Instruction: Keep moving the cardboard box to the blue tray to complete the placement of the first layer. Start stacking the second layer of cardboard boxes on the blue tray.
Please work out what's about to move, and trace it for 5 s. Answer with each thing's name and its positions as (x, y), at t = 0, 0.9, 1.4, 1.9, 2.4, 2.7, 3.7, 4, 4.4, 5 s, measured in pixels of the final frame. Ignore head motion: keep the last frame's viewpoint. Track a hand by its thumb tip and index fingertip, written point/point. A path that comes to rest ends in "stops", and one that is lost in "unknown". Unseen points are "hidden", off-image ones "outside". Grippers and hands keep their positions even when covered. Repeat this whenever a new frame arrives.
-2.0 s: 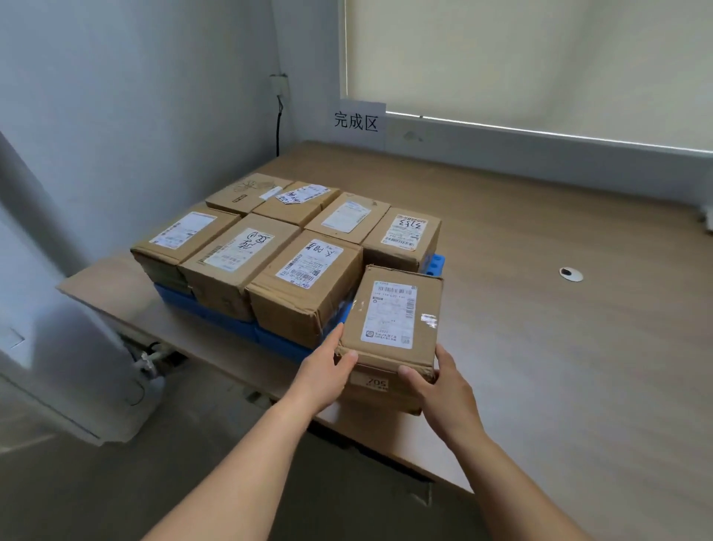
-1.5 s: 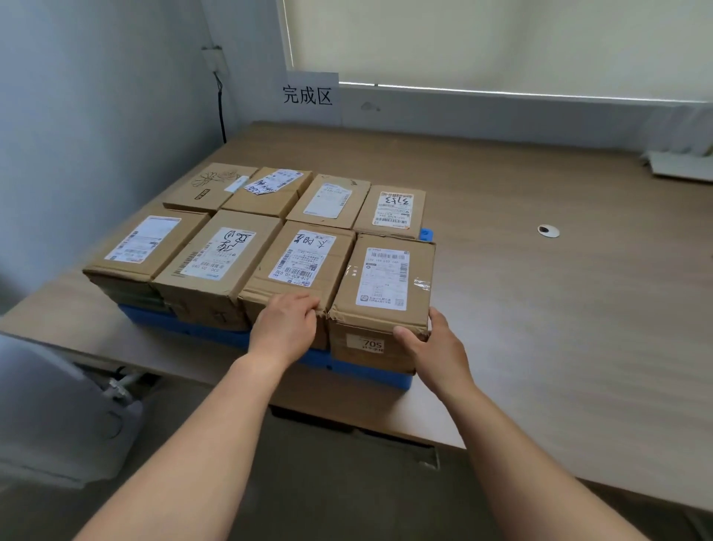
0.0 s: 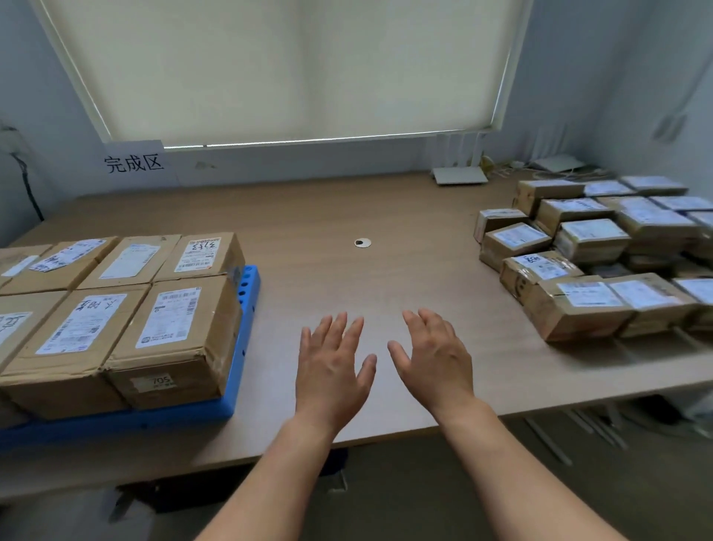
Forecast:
small cardboard box with J4-J06 label: (579, 308) (579, 308) (579, 308) (576, 304) (571, 319) (565, 308) (359, 328) (249, 363) (117, 351) outside
left hand: (372, 344)/(357, 302) (638, 332)/(597, 289) (599, 289)/(573, 260) (579, 301)/(549, 293) (573, 324)/(556, 307) (579, 330)/(555, 299) (353, 379)/(304, 338) (220, 432)/(159, 393) (70, 416)/(7, 385) outside
right hand: (390, 338)/(405, 305) (607, 345)/(632, 315) (622, 291)/(635, 270) (618, 299)/(619, 293) (615, 323)/(607, 298) (608, 327)/(600, 287) (404, 355)/(395, 291) (296, 393)/(288, 324) (166, 372)/(166, 316) (22, 286)/(21, 251)

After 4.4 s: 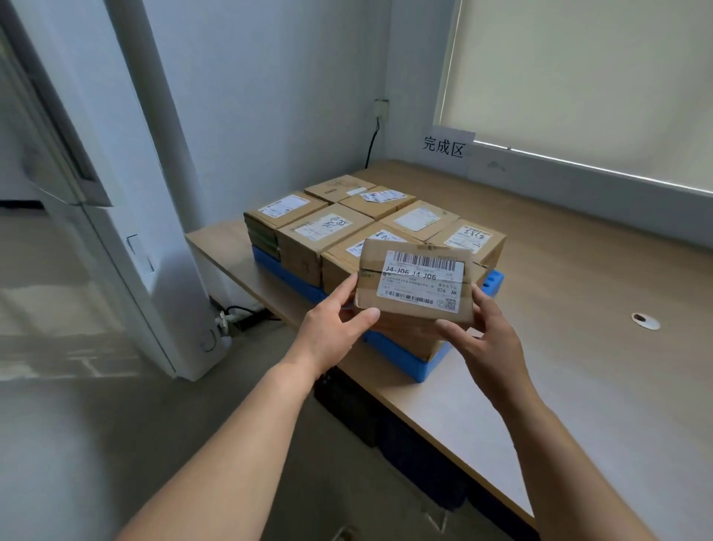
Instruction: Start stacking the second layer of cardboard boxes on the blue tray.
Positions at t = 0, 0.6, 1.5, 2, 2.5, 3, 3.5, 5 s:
small cardboard box with J4-J06 label: (414, 282) (367, 190) (345, 163) (356, 167) stops
left hand: (375, 306)/(357, 264) (339, 198)/(331, 170) (315, 169)/(330, 159) (331, 175)/(342, 162) (329, 179)/(342, 172) (323, 163)/(323, 151) (342, 188)/(350, 166) outside
right hand: (437, 320)/(460, 278) (376, 207)/(387, 184) (347, 173)/(353, 161) (355, 178)/(363, 173) (362, 187)/(366, 186) (363, 185)/(377, 178) (367, 202)/(381, 194) outside

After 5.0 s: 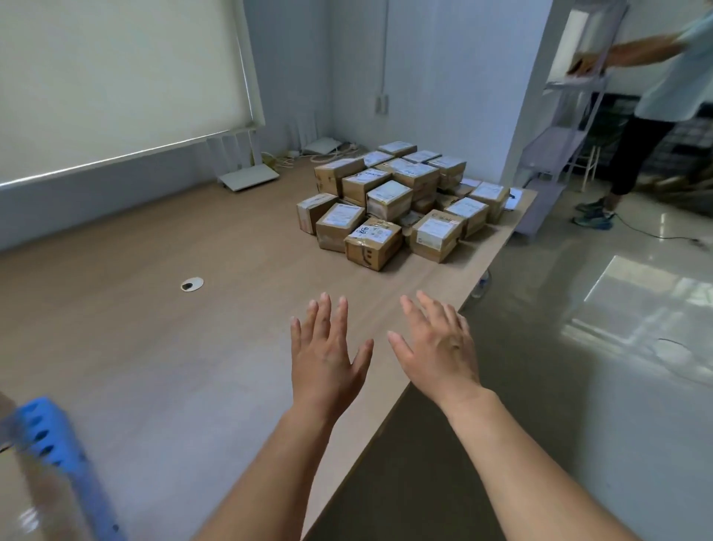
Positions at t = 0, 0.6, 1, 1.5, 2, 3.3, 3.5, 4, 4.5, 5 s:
tape-wrapped cardboard box with scribbled label: (373, 243) (373, 243) (373, 243) (373, 241) (362, 253) (192, 401) (84, 530) outside outside hidden
left hand: (367, 329)/(337, 286) (361, 257)/(336, 236) (372, 234)/(346, 224) (374, 236)/(355, 240) (367, 260)/(345, 253) (221, 479)/(143, 464) outside unknown
right hand: (390, 329)/(404, 291) (386, 256)/(391, 235) (393, 229)/(395, 216) (389, 225)/(391, 223) (385, 248)/(379, 240) (266, 398)/(230, 334) (197, 509)/(147, 424) outside outside unknown

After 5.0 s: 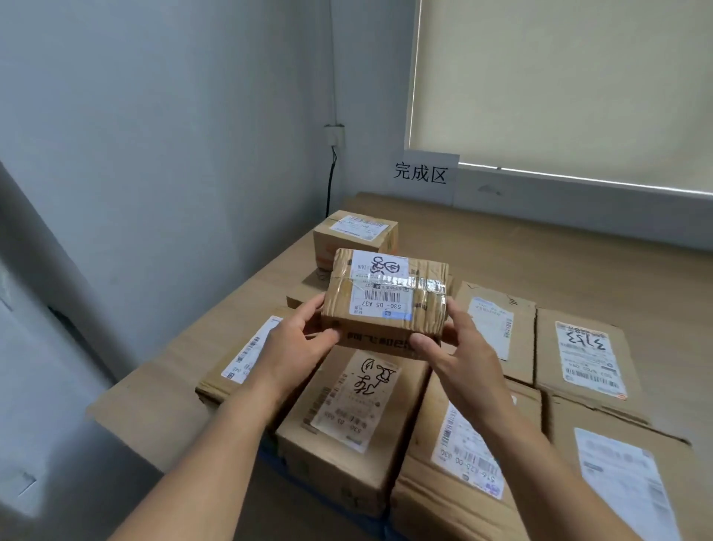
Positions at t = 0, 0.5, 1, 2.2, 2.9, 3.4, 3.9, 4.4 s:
tape-wrapped cardboard box with scribbled label: (385, 301) (320, 273) (325, 277) (328, 279) (328, 279) hidden hidden hidden
left hand: (338, 327)/(334, 285) (270, 292)/(289, 270) (282, 293)/(295, 270) (337, 317)/(346, 294) outside unknown
right hand: (412, 334)/(439, 291) (338, 314)/(357, 278) (345, 306)/(358, 277) (411, 341)/(424, 311) outside unknown

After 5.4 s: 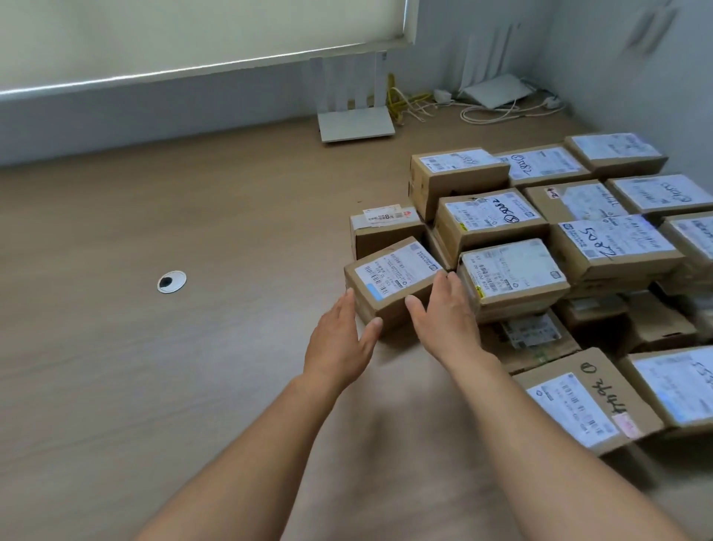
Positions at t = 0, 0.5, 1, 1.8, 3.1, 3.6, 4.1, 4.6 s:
small cardboard box with blue-striped label: (394, 281) (379, 289) (370, 300) (174, 391) hidden hidden outside outside
left hand: (377, 316)/(349, 282) (354, 297)/(343, 288) (343, 323)/(333, 286) (112, 506)/(39, 436) unknown
right hand: (411, 294)/(438, 268) (414, 284)/(430, 264) (400, 320)/(405, 283) (215, 462)/(219, 362) unknown

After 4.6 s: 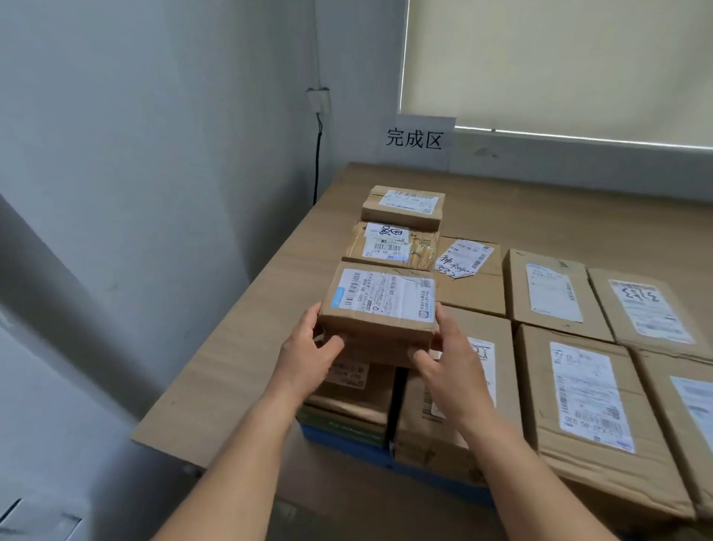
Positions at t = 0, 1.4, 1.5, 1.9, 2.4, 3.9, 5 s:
left hand: (340, 334)/(330, 298) (340, 319)/(314, 276) (342, 311)/(313, 271) (558, 412)/(519, 358) outside outside outside
right hand: (411, 347)/(425, 295) (430, 349)/(458, 307) (447, 350)/(469, 310) (622, 414)/(627, 370) outside outside outside

